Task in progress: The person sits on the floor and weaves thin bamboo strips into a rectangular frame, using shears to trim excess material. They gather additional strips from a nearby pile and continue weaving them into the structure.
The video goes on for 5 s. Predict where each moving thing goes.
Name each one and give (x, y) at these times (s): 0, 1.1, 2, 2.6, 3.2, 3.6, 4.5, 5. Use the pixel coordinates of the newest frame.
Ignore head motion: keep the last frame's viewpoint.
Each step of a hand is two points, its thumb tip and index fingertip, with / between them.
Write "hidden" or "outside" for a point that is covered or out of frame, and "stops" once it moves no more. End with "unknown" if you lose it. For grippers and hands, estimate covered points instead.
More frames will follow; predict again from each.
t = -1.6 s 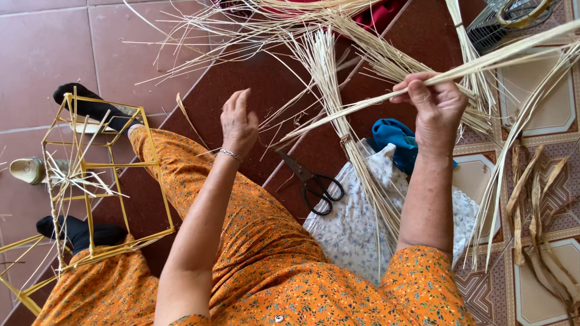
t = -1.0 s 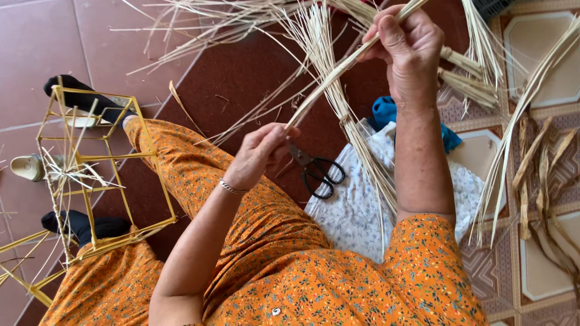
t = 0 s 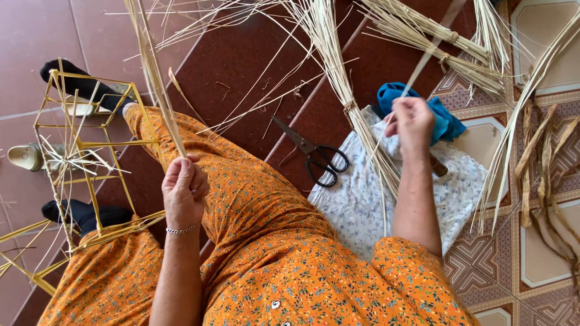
thin bunch of bamboo strips: (152, 68) (105, 95) (82, 51) (104, 48) (175, 45) (177, 59) (167, 48) (148, 29)
thick bundle of bamboo strips: (350, 105) (350, 105) (350, 105) (350, 105) (350, 105) (350, 105) (395, 122) (461, 136)
single long bamboo strip: (421, 65) (353, 40) (296, 51) (262, 35) (230, 111) (215, 68) (204, 54) (187, 44)
short brown binding strip: (350, 107) (350, 107) (350, 107) (350, 107) (350, 107) (350, 107) (388, 110) (450, 123)
left hand: (185, 162)/(194, 160) (153, 183)/(162, 178) (156, 184)/(164, 178) (163, 183)/(171, 177) (201, 151)/(207, 147) (196, 163)/(204, 161) (200, 158)/(207, 157) (192, 149)/(200, 149)
right hand: (397, 101)/(396, 100) (283, 85)/(287, 87) (258, 92)/(266, 76) (235, 80)/(235, 61) (226, 100)/(244, 84) (333, 87)/(345, 78) (398, 141)/(405, 135) (458, 160)/(470, 149)

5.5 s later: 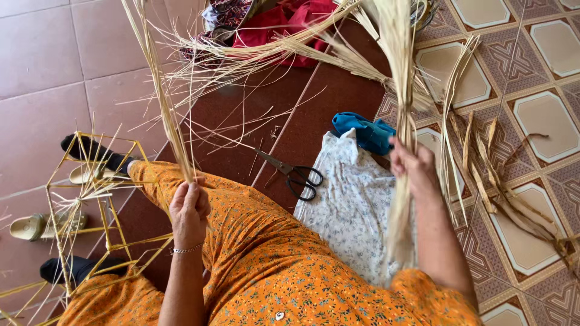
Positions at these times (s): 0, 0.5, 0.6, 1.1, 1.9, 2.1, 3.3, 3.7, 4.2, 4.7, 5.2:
thin bunch of bamboo strips: (160, 91) (169, 156) (165, 159) (197, 147) (173, 150) (172, 132) hidden hidden hidden hidden hidden
thick bundle of bamboo strips: (405, 118) (260, 122) (238, 127) (184, 147) (186, 146) (165, 141) (131, 66) (123, 70) (101, 71) (39, 163) outside
single long bamboo strip: (191, 100) (180, 143) (179, 142) (200, 129) (181, 134) hidden hidden hidden hidden hidden hidden
short brown binding strip: (405, 107) hidden hidden hidden hidden hidden (136, 56) (127, 56) (101, 42) (40, 50) outside
left hand: (193, 183)/(202, 181) (190, 199)/(198, 194) (190, 201)/(197, 195) (234, 202)/(238, 202) (198, 187)/(210, 183) (197, 175)/(205, 166) (206, 200)/(174, 183) (206, 202)/(176, 188) (190, 199)/(177, 184) (142, 204)/(151, 194) (127, 207)/(113, 195)
right hand: (396, 144)/(391, 144) (288, 66)/(282, 69) (270, 73)/(263, 73) (221, 91)/(211, 86) (205, 80)/(208, 87) (184, 78)/(177, 78) (159, 119)/(137, 116) (176, 101)/(148, 130) (131, 112)/(124, 117) (73, 90)/(67, 99) (74, 119)/(91, 135)

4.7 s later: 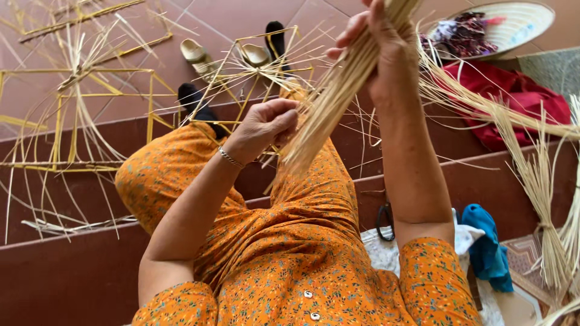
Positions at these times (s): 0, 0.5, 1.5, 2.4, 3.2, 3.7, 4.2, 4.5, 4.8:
thick bundle of bamboo strips: (364, 54) (365, 27) (257, 76) (292, 92) (291, 91) (295, 90) (307, 95) (299, 91) (291, 89)
short brown binding strip: outside outside (259, 74) (296, 94) (304, 91) (311, 91) (324, 93) (335, 81) (329, 91)
left hand: (294, 114)/(302, 111) (285, 105)/(283, 85) (268, 100)/(274, 95) (287, 107)/(294, 119) (289, 107)/(291, 114) (290, 109)/(296, 110) (296, 111)/(305, 111) (290, 105)/(301, 114) (291, 117)/(297, 105)
right hand: (380, 3)/(361, 2) (345, 19)/(336, 40) (274, 132)/(279, 123) (316, 104)/(317, 107) (321, 92)/(322, 89) (324, 93)/(330, 88) (389, 76)/(363, 108) (328, 97)/(326, 91) (330, 94)/(331, 95)

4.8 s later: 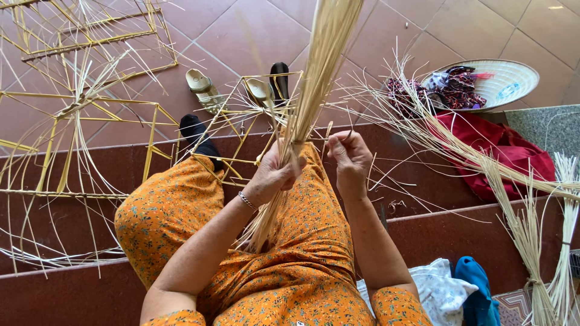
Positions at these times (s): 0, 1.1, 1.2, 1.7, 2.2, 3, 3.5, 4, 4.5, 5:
thick bundle of bamboo strips: (297, 134) (304, 144) (306, 143) (306, 141) (301, 138) (242, 117) (193, 109) (230, 111) (271, 102) (149, 100)
small yellow bamboo frame: (254, 122) (254, 122) (254, 122) (254, 122) (254, 122) (254, 122) (254, 122) (254, 122) (254, 122) (258, 105)
short brown binding strip: (331, 138) (301, 162) (304, 159) (299, 157) (294, 169) (453, 109) hidden hidden hidden hidden
left hand: (296, 159)/(301, 147) (311, 175)/(310, 167) (310, 175)/(307, 170) (308, 172)/(309, 166) (305, 166)/(306, 160) (264, 117)/(263, 123) (187, 67)/(205, 77) (229, 80)/(239, 92) (276, 82)/(284, 90) (174, 88)/(178, 86)
right hand: (331, 140)/(332, 141) (312, 169)/(315, 172) (319, 170)/(320, 169) (302, 161)/(306, 158) (297, 185)/(297, 183) (477, 159)/(483, 150) (304, 182)/(306, 144) (286, 200)/(282, 189) (316, 200)/(314, 187) (252, 150)/(255, 146)

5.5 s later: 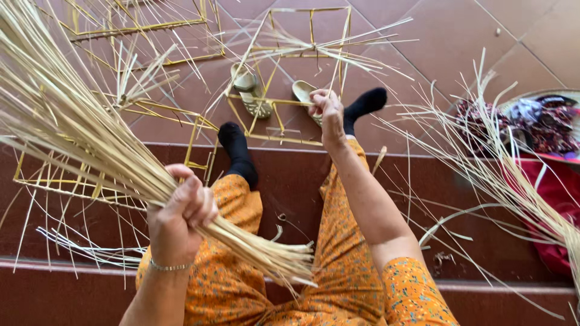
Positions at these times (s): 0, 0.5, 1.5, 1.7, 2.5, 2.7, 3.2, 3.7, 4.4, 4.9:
thick bundle of bamboo strips: (145, 177) (139, 189) (236, 137) (267, 135) (293, 147) (288, 153) (288, 152) (291, 151) (257, 144) (248, 150)
small yellow bamboo frame: (295, 72) (285, 71) (226, 160) stops
short pale bamboo strip: hidden hidden hidden hidden outside outside outside outside outside (255, 310)
left hand: (189, 178)/(192, 180) (197, 196)/(192, 166) (258, 166)/(264, 157) (272, 178)/(270, 155) (251, 166)/(252, 154) (251, 171)/(249, 155) (253, 173)/(250, 138) (249, 169)/(252, 156) (272, 175)/(276, 157) (256, 158)/(274, 158)
right hand: (319, 98)/(314, 97) (298, 104)/(295, 105) (259, 222)/(261, 217) (269, 216)/(272, 214) (301, 202)/(289, 209) (297, 202)/(284, 206) (306, 198)/(283, 206) (309, 196)/(284, 203) (276, 213)/(267, 212) (283, 209)/(268, 194)

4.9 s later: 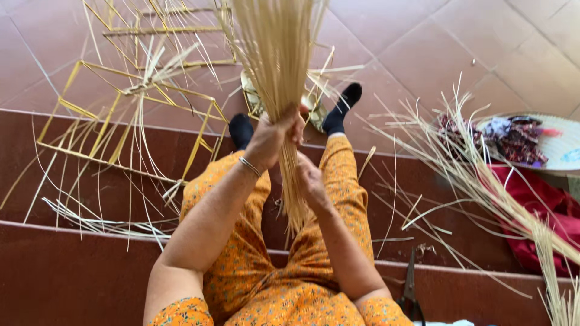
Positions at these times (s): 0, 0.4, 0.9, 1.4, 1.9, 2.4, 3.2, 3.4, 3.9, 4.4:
thick bundle of bamboo strips: (283, 104) (238, 99) (237, 103) (227, 104) (191, 96) (189, 96) (179, 95) (190, 91) (245, 103) (263, 108)
short pale bamboo strip: (310, 170) (336, 154) (300, 167) (262, 180) (289, 179) (295, 182) (296, 179) (284, 168) hidden hidden
left hand: (293, 104)/(305, 110) (248, 84)/(261, 79) (239, 82)/(249, 77) (224, 83)/(236, 78) (176, 77)/(190, 68) (170, 80)/(183, 71) (173, 79)/(182, 68) (196, 74)/(203, 67) (256, 91)/(264, 97) (272, 99)/(283, 106)
right hand: (304, 161)/(290, 152) (343, 154)/(340, 147) (286, 175)/(275, 173) (285, 158)/(280, 164) (290, 189)/(288, 193) (303, 166)/(299, 166) (292, 195)/(292, 201) (324, 183)/(325, 188) (330, 110)/(325, 118) (307, 93)/(303, 101)

